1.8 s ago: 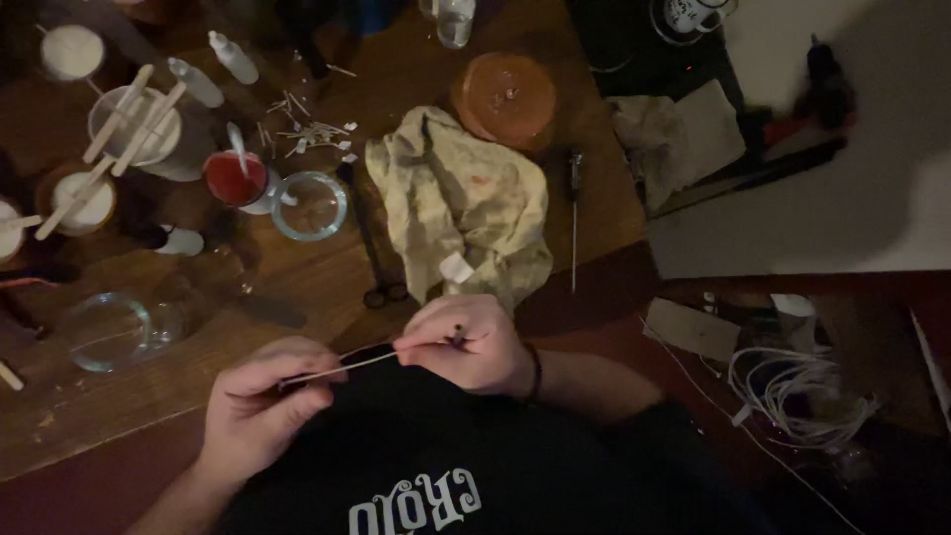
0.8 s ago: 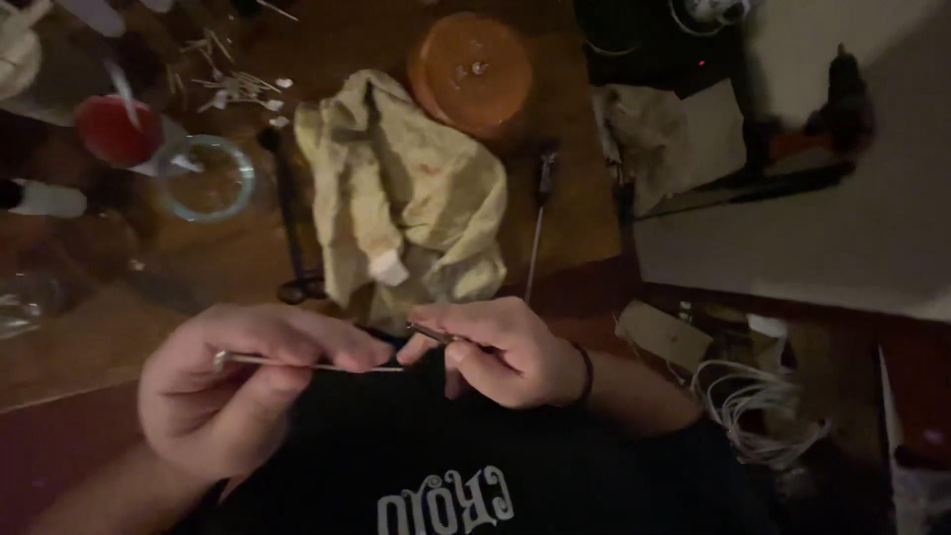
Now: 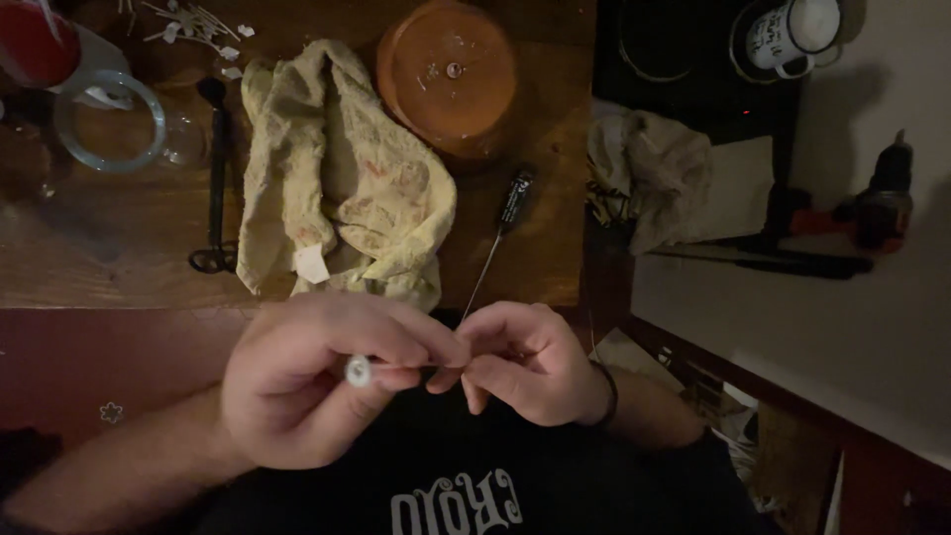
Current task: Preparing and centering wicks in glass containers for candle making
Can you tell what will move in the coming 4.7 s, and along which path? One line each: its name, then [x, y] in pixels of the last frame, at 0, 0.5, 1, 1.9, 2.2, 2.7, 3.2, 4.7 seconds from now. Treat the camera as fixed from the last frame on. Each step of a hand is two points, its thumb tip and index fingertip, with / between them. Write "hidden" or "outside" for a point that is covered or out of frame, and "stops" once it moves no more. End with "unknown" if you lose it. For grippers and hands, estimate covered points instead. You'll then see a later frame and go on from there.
white wick with round metal tab: [394, 367] [420, 365] [461, 379] [224, 468] [21, 476] outside outside outside
thin metal straw: [505, 355] [521, 352] [517, 358] [128, 453] outside outside outside outside
glue bottle with black nozzle and green label: outside outside outside outside outside outside [16, 90] hidden
left hand: [398, 375]/[414, 358] [426, 367]/[452, 361] [463, 386]/[482, 376] [256, 462]/[255, 408] [62, 458]/[49, 452] outside outside outside
right hand: [469, 362]/[452, 349] [490, 364]/[471, 364] [484, 375]/[490, 383] [163, 491]/[165, 477] outside outside [18, 104]/[40, 75] unknown

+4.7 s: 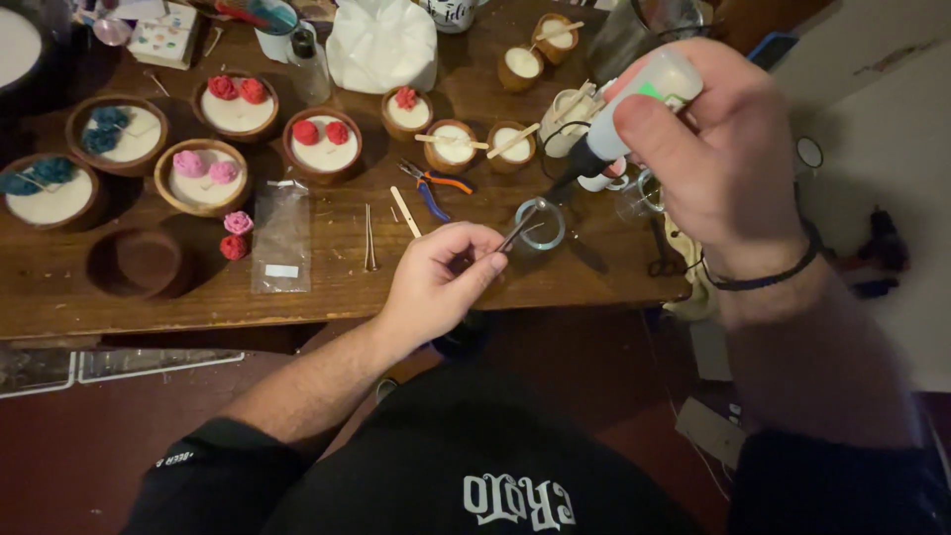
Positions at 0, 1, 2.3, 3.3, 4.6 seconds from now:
white wick with round metal tab: [539, 204] [535, 220] [524, 197] [515, 190] [516, 191]
thin metal straw: [516, 232] [511, 244] [502, 224] [496, 218] [495, 219]
glue bottle with black nozzle and green label: [632, 111] [668, 116] [628, 97] [602, 106] [595, 108]
left hand: [503, 257]/[505, 251] [499, 269]/[500, 265] [492, 249]/[493, 241] stops
right hand: [620, 103]/[610, 108] [721, 132]/[624, 98] [632, 95]/[634, 63] [595, 115]/[595, 71] [577, 124]/[585, 72]

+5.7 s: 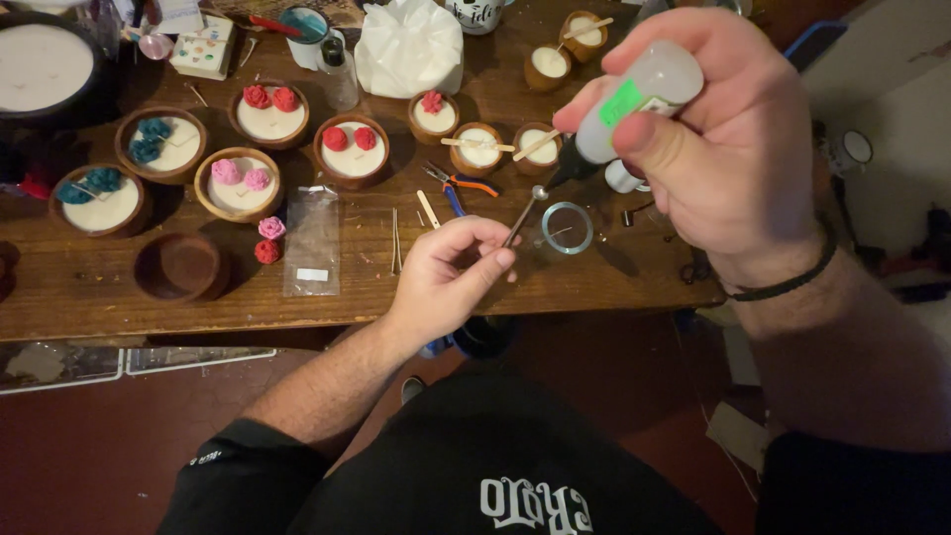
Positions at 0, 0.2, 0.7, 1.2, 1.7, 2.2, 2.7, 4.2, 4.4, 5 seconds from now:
white wick with round metal tab: [539, 193] [533, 192] [529, 193] [528, 195] [529, 197] [525, 197] [523, 200] [462, 280] [470, 299] [550, 267]
thin metal straw: [520, 221] [516, 220] [515, 221] [514, 222] [514, 223] [512, 225] [510, 227] [462, 310] [470, 319] [550, 290]
glue bottle with black nozzle and green label: [627, 107] [627, 102] [621, 100] [618, 104] [617, 112] [616, 116] [618, 116] [636, 151] [596, 170] [575, 172]
left hand: [512, 255]/[514, 245] [509, 255]/[513, 240] [506, 247]/[520, 242] [503, 247]/[518, 242] [503, 247]/[520, 243] [502, 249]/[519, 245] [500, 251]/[519, 248] [460, 314]/[473, 317] [469, 328]/[480, 325] [552, 297]/[555, 296]
right hand: [617, 125]/[619, 61] [622, 118]/[619, 56] [618, 116]/[614, 59] [615, 122]/[616, 62] [615, 124]/[610, 69] [610, 136]/[612, 71] [614, 129]/[609, 72] [627, 169]/[654, 136] [582, 184]/[607, 149] [603, 199]/[609, 176]

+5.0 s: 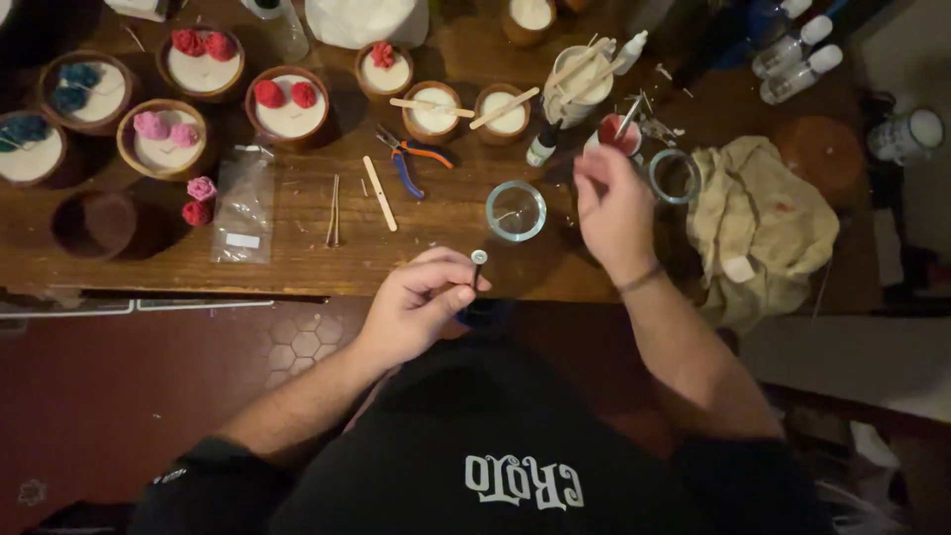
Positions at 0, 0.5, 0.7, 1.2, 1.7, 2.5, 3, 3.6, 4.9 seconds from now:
white wick with round metal tab: [478, 257] [572, 275] [600, 276] [654, 263] [583, 250] [536, 243] [531, 223] [540, 225] hidden
thin metal straw: [475, 282] [601, 309] [637, 295] [671, 273] [637, 254] [630, 286] [607, 284] [601, 291] [576, 244]
clear glass jar: [516, 211] [516, 211] [516, 211] [516, 211] [514, 216] [527, 248] [525, 251] [527, 253] [520, 240]
left hand: [476, 290]/[482, 289] [623, 318]/[617, 310] [665, 308]/[660, 298] [552, 269]/[544, 264] [525, 257]/[486, 178] [523, 270]/[509, 203] [516, 272]/[507, 209] [519, 271]/[507, 212] [521, 276]/[502, 197]
right hand: [578, 178]/[585, 152] [597, 309]/[591, 295] [618, 329]/[613, 301] [707, 277]/[692, 268] [671, 252]/[654, 250] [637, 280]/[640, 289] [584, 279]/[591, 271] [566, 276]/[573, 266] [549, 241]/[557, 228]

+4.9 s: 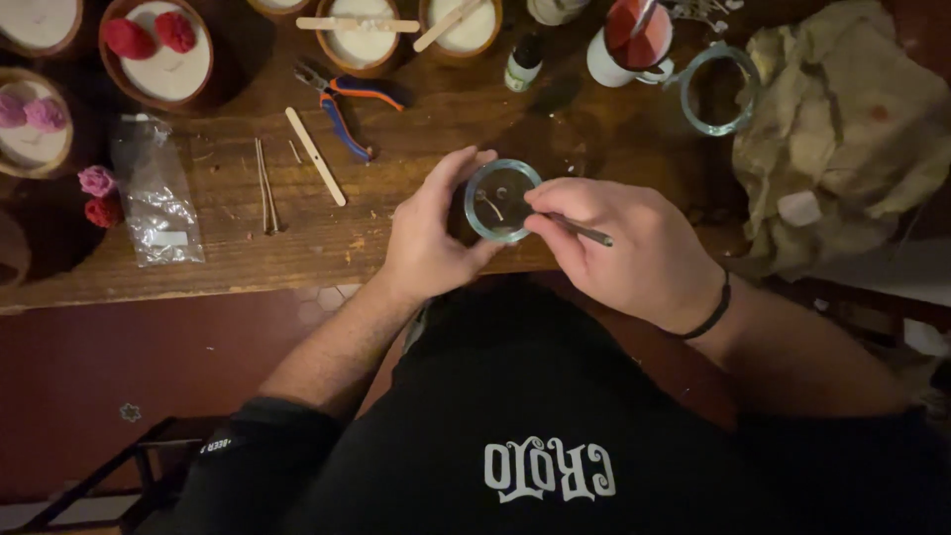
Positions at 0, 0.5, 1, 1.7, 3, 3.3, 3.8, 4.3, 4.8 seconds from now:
thin metal straw: [565, 223] [554, 195] [555, 196] [551, 201] [542, 198] stops
right hand: [529, 220]/[538, 203] [522, 199]/[527, 182] [521, 198]/[526, 184] [517, 202]/[524, 188] [515, 199]/[516, 188] [518, 199]/[517, 183] [521, 202]/[523, 178] stops

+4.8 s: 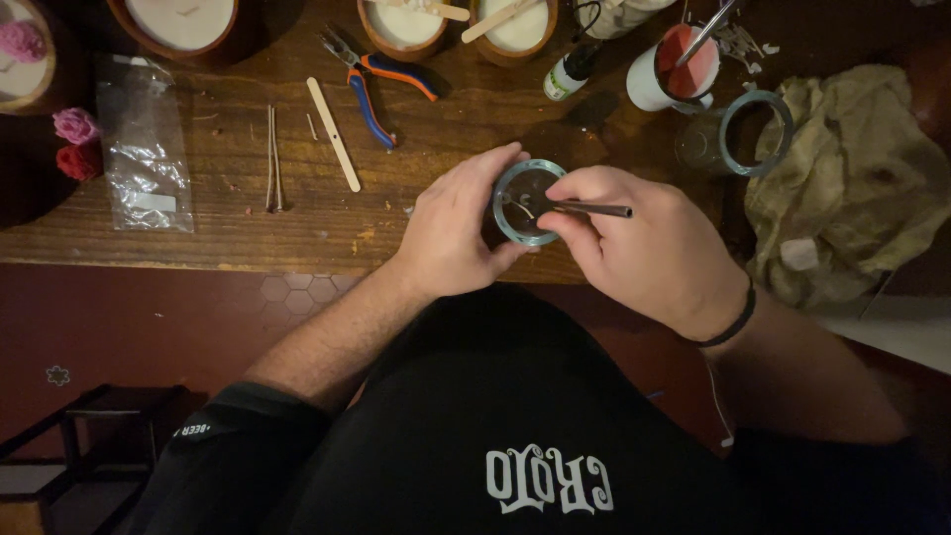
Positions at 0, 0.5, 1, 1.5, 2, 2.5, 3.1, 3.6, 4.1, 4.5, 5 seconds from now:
thin metal straw: [580, 208] [584, 198] [573, 175] [577, 193] [589, 201] [598, 212] [594, 217] [594, 218] [594, 217] [616, 210] [816, 278]
clear glass jar: [532, 201] [528, 208] [533, 224] stops
wooden popsicle stick: [333, 134] [333, 134] [333, 134] [332, 129] [392, 138] [556, 154] hidden hidden hidden hidden hidden
left hand: [534, 244]/[518, 151] [548, 278]/[515, 151] [323, 174]/[334, 157] [347, 191]/[359, 178] [404, 145]/[395, 96] [557, 157]/[576, 129] [555, 176]/[574, 148] [553, 180]/[572, 171] [562, 189]/[584, 162] [562, 191]/[584, 161] [553, 180]/[585, 165]
right hand: [548, 220]/[559, 195] [553, 220]/[562, 187] [553, 211]/[554, 181] [556, 201]/[550, 194] [562, 203]/[563, 203] [565, 212]/[563, 203] [559, 215]/[560, 201] [563, 214]/[561, 199] [563, 214]/[561, 205] [574, 213]/[572, 198] [885, 325]/[736, 254]

